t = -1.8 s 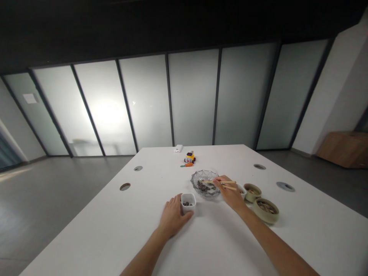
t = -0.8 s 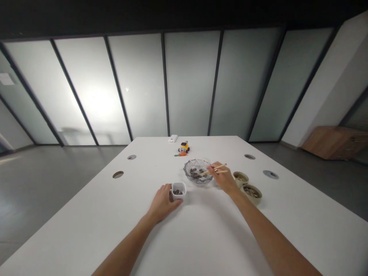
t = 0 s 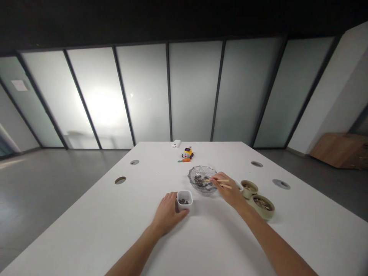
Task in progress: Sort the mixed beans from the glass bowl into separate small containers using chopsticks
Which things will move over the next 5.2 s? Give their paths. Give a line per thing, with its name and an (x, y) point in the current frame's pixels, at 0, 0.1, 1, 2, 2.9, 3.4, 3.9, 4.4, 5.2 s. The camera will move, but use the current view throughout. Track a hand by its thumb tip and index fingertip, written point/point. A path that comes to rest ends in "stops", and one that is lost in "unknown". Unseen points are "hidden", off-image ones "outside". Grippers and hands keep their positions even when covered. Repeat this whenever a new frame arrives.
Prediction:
pair of wooden chopsticks: (217, 181) (215, 182) (215, 192) (216, 188) (222, 187) stops
right hand: (211, 178)/(210, 183) (210, 180)/(210, 185) (210, 189)/(208, 191) (211, 185)/(210, 188) (216, 183)/(215, 186) (217, 183)/(217, 186) (216, 183)/(215, 187) (216, 183)/(214, 187) (218, 179)/(215, 185)

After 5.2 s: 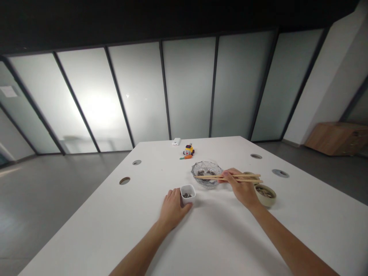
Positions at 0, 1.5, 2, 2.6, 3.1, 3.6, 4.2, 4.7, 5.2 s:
pair of wooden chopsticks: (228, 178) (221, 185) (221, 182) (220, 184) (228, 176) (227, 177) (222, 183) (224, 179) (224, 181)
left hand: (189, 204)/(183, 199) (183, 202)/(183, 190) (186, 204)/(184, 194) (188, 206)/(184, 197) (187, 205)/(183, 198) (187, 205)/(182, 199) (188, 206)/(183, 200) (187, 204)/(181, 199) (185, 203)/(180, 197)
right hand: (223, 172)/(220, 177) (216, 181)/(214, 184) (218, 179)/(216, 182) (217, 180)/(215, 183) (227, 170)/(222, 174) (223, 172)/(219, 177) (218, 180)/(215, 184) (223, 173)/(219, 177) (221, 174)/(218, 179)

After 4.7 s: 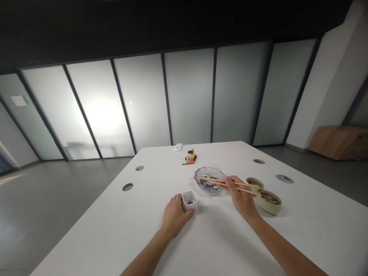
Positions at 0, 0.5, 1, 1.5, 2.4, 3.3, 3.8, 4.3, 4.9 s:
pair of wooden chopsticks: (228, 185) (228, 186) (225, 186) (226, 187) (226, 186) (226, 187) (221, 191) (225, 184) (220, 177)
right hand: (226, 178)/(222, 183) (224, 180)/(222, 185) (221, 182)/(220, 186) (223, 183)/(221, 186) (223, 183)/(221, 187) (223, 184)/(221, 189) (222, 181)/(219, 189) (222, 181)/(220, 185) (216, 172)/(215, 176)

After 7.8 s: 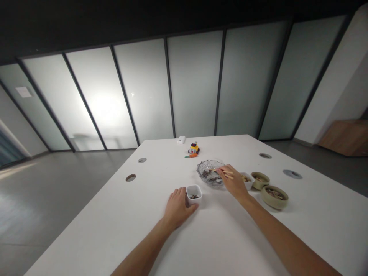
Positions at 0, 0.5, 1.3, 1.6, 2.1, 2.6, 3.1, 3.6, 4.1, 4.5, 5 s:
pair of wooden chopsticks: (223, 172) (224, 171) (227, 170) (232, 164) (223, 169) (225, 169) (226, 171) (224, 171) (224, 171) (223, 172) (229, 163)
right hand: (218, 169)/(215, 173) (219, 167)/(218, 173) (221, 166)/(221, 172) (227, 157)/(226, 163) (218, 160)/(217, 168) (220, 164)/(220, 170) (219, 167)/(219, 172) (218, 168)/(217, 173) (219, 168)/(217, 173) (218, 169)/(216, 174) (223, 159)/(222, 163)

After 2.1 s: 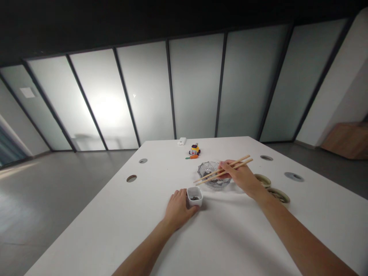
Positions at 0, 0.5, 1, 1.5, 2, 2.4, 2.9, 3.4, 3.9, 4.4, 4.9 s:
pair of wooden chopsticks: (224, 171) (226, 170) (227, 173) (225, 173) (225, 173) (224, 173) (230, 165) (228, 168) (230, 170) (230, 171) (228, 173)
right hand: (219, 162)/(218, 169) (221, 166)/(221, 172) (220, 169)/(220, 173) (219, 169)/(218, 174) (220, 170)/(218, 174) (219, 171)/(217, 176) (224, 160)/(223, 165) (219, 164)/(218, 170) (224, 167)/(223, 173) (224, 168)/(223, 173) (222, 169)/(221, 175)

